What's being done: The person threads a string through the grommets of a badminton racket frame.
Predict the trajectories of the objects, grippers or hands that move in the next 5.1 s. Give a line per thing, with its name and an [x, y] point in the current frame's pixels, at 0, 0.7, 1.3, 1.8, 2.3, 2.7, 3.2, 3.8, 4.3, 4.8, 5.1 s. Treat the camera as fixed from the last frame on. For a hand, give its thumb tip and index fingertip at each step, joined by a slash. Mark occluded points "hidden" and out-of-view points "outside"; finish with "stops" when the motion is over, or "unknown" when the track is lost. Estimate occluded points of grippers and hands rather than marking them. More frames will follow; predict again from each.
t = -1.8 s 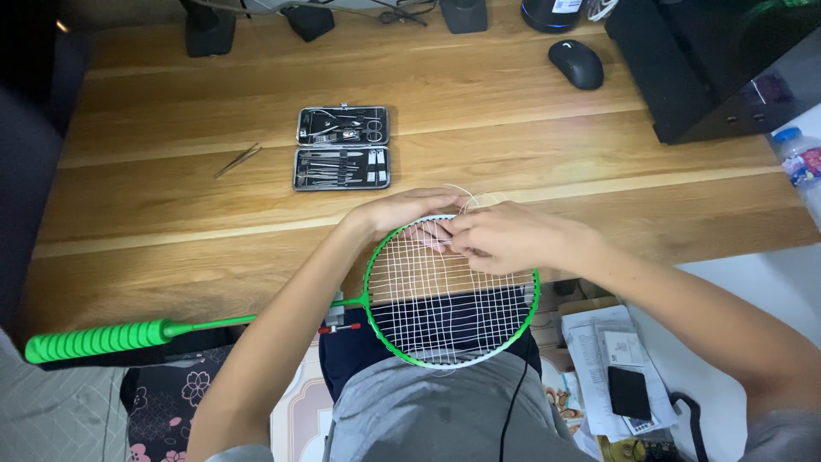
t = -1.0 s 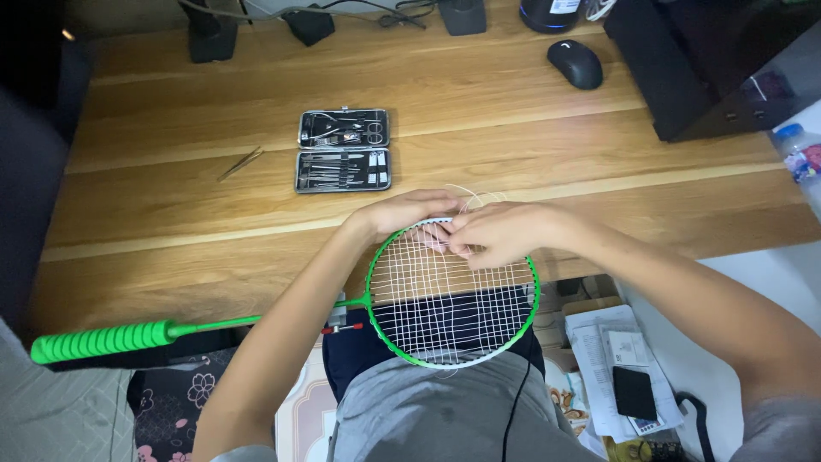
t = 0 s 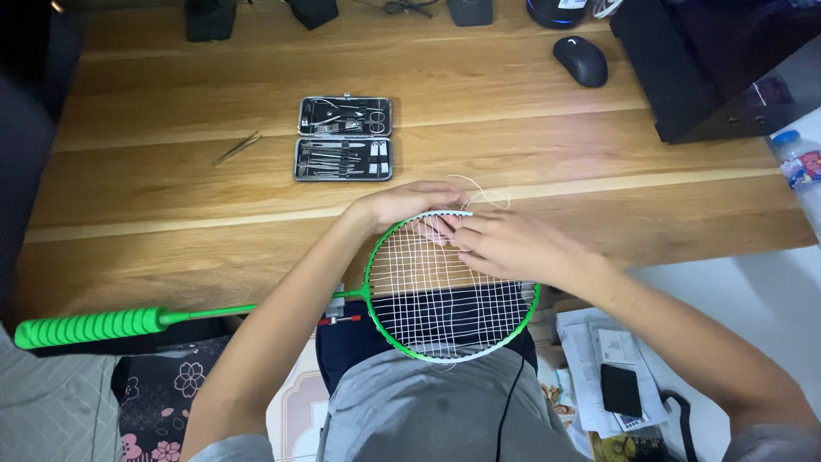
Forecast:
white racket string: [470, 201] [472, 205] [472, 210] [469, 215] stops
right hand: [464, 259]/[459, 239] [458, 259]/[453, 243] [463, 259]/[451, 246] [481, 257]/[472, 245] [503, 250]/[499, 241] [469, 269]/[467, 262] [469, 272]/[472, 269] [475, 279]/[473, 269] [465, 282]/[458, 274] [468, 283]/[469, 273] [463, 277]/[465, 272]

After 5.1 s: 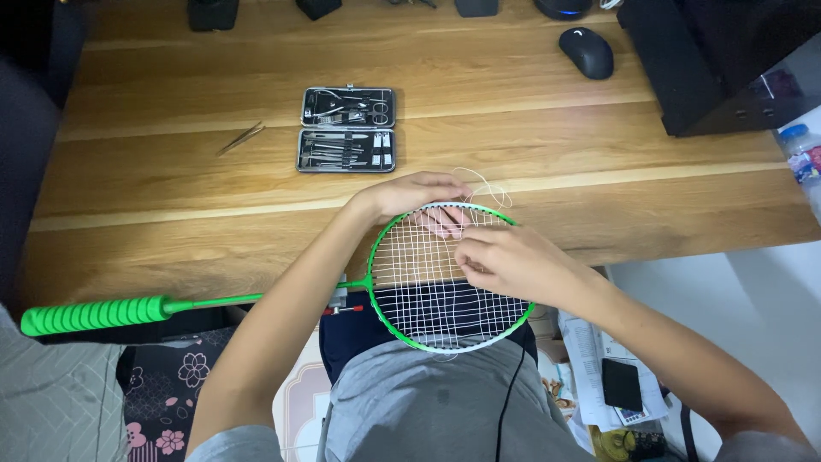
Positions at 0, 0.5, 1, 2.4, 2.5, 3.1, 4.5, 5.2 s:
left hand: [460, 189]/[473, 198] [460, 188]/[471, 199] [461, 191]/[472, 198] [461, 192]/[472, 200] [461, 192]/[472, 200] [446, 226]/[443, 191] [418, 242]/[403, 202] [419, 243]/[406, 203]
right hand: [467, 269]/[469, 264] [461, 276]/[461, 269] [461, 274]/[461, 271] [475, 280]/[473, 269] [473, 280]/[474, 270] [475, 277]/[475, 266] [470, 291]/[476, 281] [473, 295]/[479, 289]

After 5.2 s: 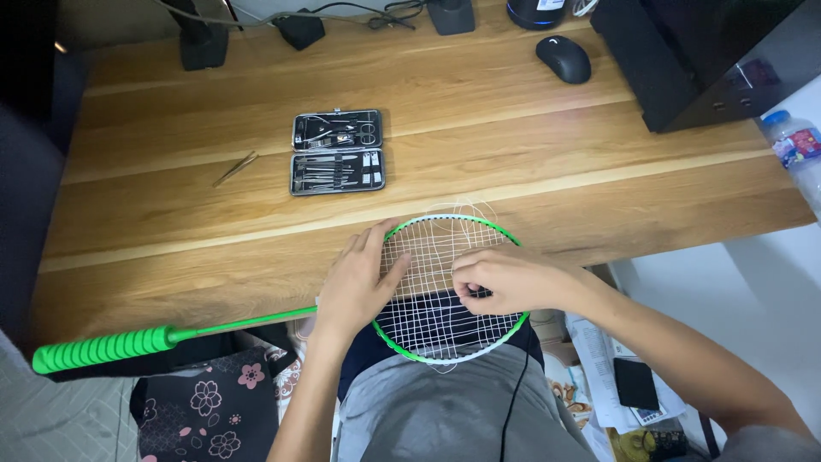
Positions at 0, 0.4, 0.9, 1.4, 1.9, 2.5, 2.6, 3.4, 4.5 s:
left hand: [408, 257]/[394, 219] [408, 257]/[393, 219] [407, 257]/[393, 220] [406, 257]/[392, 222] [406, 257]/[392, 221] [406, 256]/[392, 220] [405, 257]/[391, 218] [385, 348]/[391, 353] [410, 286]/[474, 297]
right hand: [465, 304]/[470, 298] [461, 296]/[465, 290] [456, 306]/[467, 292] [480, 297]/[470, 288] [464, 311]/[465, 299] [461, 288]/[458, 278] [463, 292]/[458, 281] [484, 281]/[472, 278] [478, 293]/[469, 288]

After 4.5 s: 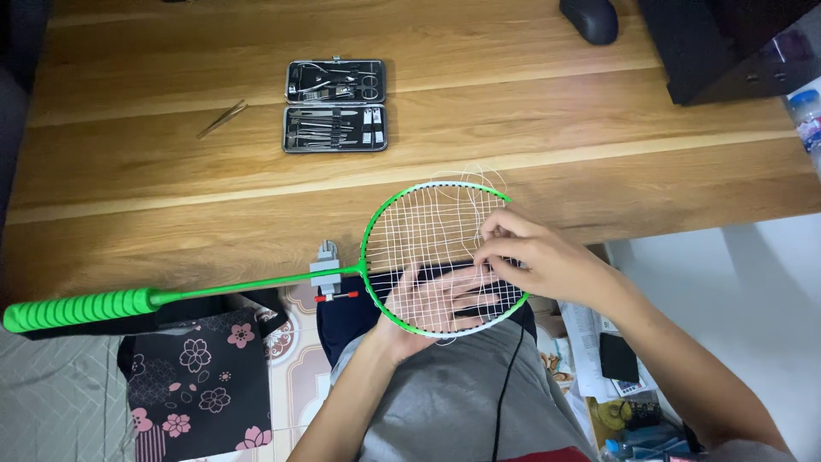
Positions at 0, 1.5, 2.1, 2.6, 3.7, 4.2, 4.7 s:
left hand: [414, 258]/[480, 271] [394, 262]/[464, 277] [400, 268]/[462, 279] [438, 286]/[461, 275] [451, 286]/[456, 281] [441, 291]/[453, 283] [442, 296]/[455, 286]
right hand: [487, 268]/[477, 263] [471, 285]/[471, 274] [474, 287]/[475, 278] [473, 288]/[481, 278] [475, 290]/[464, 281] [482, 296]/[459, 283] [474, 292]/[474, 283]

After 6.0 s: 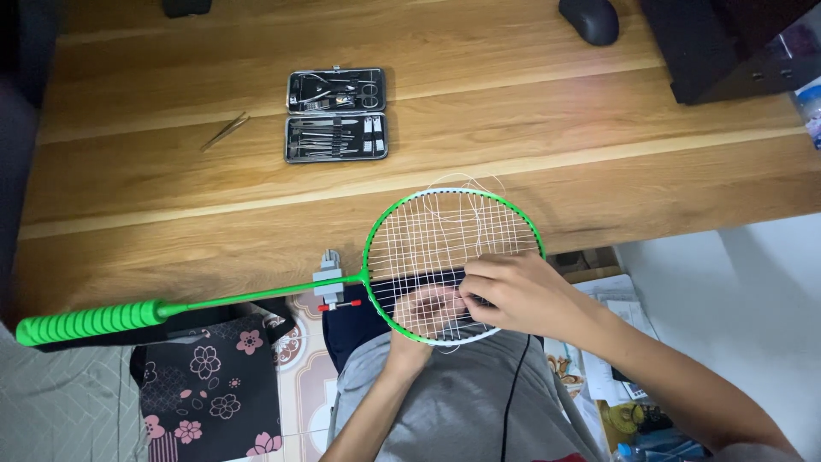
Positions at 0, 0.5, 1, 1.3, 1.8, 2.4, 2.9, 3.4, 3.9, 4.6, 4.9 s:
left hand: [459, 308]/[458, 295] [460, 307]/[458, 297] [464, 306]/[467, 308] [468, 313]/[473, 296] [463, 310]/[455, 278] [462, 315]/[451, 270] [463, 314]/[454, 278] [461, 315]/[462, 301] [463, 319]/[468, 312] [459, 324]/[459, 316] [457, 327]/[460, 313]
right hand: [468, 302]/[472, 296] [474, 307]/[484, 301] [475, 308]/[482, 301] [482, 310]/[460, 297] [481, 313]/[472, 305] [477, 317]/[461, 312] [474, 319]/[461, 313] [473, 311]/[473, 302] stops

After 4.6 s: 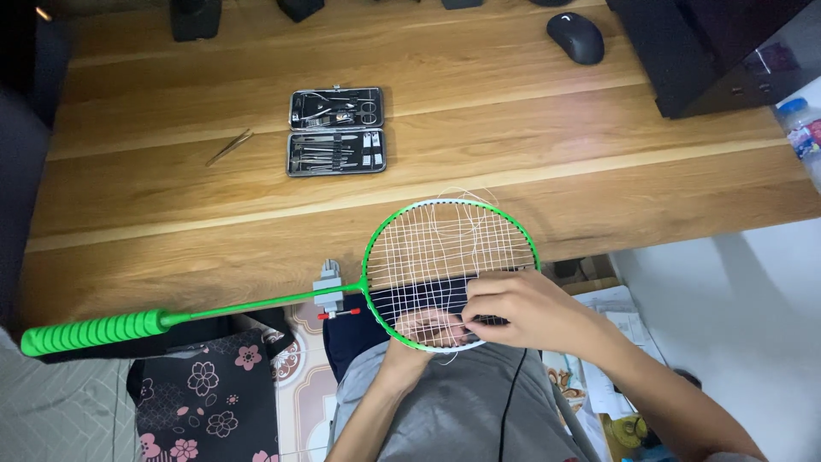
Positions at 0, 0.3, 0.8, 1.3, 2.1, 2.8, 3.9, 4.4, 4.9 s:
right hand: [474, 329]/[473, 323] [474, 324]/[473, 318] [475, 331]/[477, 324] [473, 326]/[476, 319] [472, 331]/[472, 320] [468, 341]/[474, 332] [468, 339]/[473, 328] [521, 291]/[518, 281] [515, 326]/[516, 318]

